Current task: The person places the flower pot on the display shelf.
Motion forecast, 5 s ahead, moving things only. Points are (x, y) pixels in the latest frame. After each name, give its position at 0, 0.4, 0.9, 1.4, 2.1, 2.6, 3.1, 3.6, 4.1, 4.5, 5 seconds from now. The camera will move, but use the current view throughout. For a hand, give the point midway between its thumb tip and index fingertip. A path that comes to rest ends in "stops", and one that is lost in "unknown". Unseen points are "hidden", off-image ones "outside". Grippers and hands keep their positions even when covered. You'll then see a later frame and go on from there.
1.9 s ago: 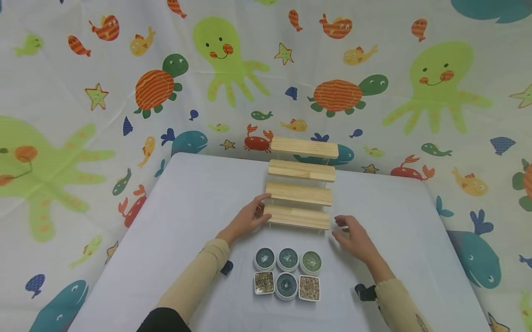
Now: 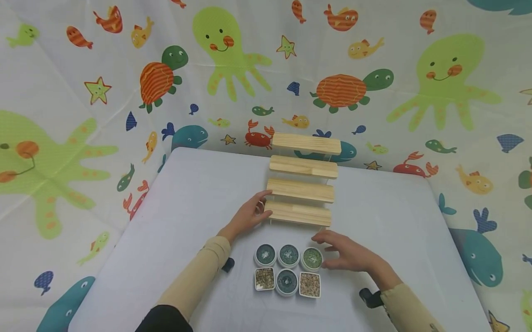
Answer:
round white pot with light green succulent: (312, 259) (312, 259) (311, 260) (311, 260) (314, 247) (319, 234) (323, 213) (329, 194) (331, 183) (334, 176) (335, 169)
right hand: (312, 254) (309, 259) (308, 261) (308, 262) (311, 249) (315, 237) (321, 214) (328, 195) (330, 184) (332, 177) (333, 168)

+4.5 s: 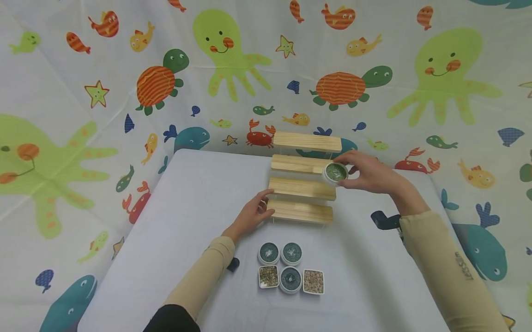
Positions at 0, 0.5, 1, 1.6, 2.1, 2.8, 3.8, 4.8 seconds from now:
round white pot with light green succulent: (335, 173) (335, 167) (336, 159) (335, 151) (332, 147) (323, 141) (308, 137) (301, 133)
right hand: (333, 175) (333, 166) (335, 159) (333, 150) (330, 144) (321, 139) (305, 134) (298, 129)

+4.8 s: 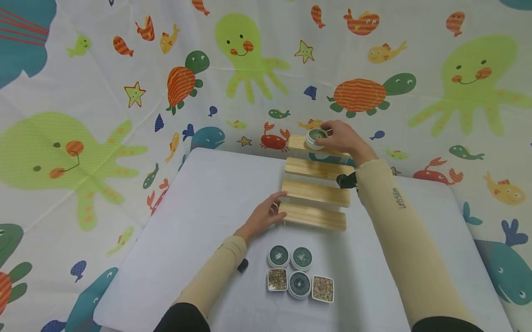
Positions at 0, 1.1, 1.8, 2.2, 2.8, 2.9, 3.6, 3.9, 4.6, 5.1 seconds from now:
right hand: (314, 134) (328, 149) (330, 173) (335, 191) (336, 212) (336, 216) (335, 244) (330, 256) (325, 284) (325, 294)

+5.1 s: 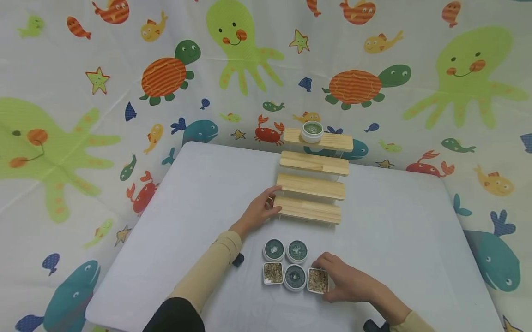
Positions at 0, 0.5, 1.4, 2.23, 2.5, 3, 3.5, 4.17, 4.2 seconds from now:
square white pot with pebbles: (318, 280) (306, 287) (313, 276) (330, 218) (334, 202) (338, 187) (343, 172) (343, 157) (343, 156)
right hand: (314, 285) (304, 290) (310, 278) (327, 221) (332, 205) (337, 188) (341, 173) (342, 157) (342, 156)

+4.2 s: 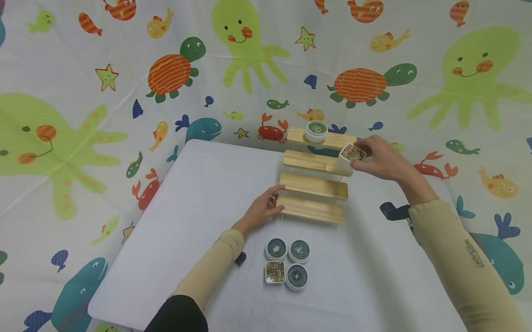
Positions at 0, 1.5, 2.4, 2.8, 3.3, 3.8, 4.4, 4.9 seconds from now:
square white pot with pebbles: (352, 155) (345, 134) (344, 134) (346, 130) stops
right hand: (350, 155) (344, 131) (347, 130) (348, 135) (343, 152) (339, 166) (332, 184) (324, 199)

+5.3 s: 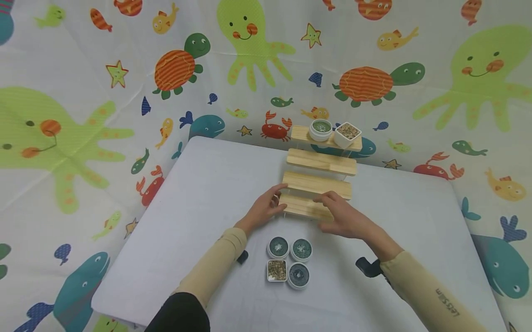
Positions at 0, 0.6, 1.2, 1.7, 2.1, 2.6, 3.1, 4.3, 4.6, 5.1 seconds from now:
round white pot with dark green succulent: (301, 250) (301, 250) (301, 250) (301, 250) (301, 250) (304, 247) (304, 248) (311, 223) (313, 215) (318, 196)
right hand: (312, 213) (308, 225) (304, 235) (300, 244) (301, 247) (300, 250) (301, 250) (309, 226) (311, 216) (316, 197)

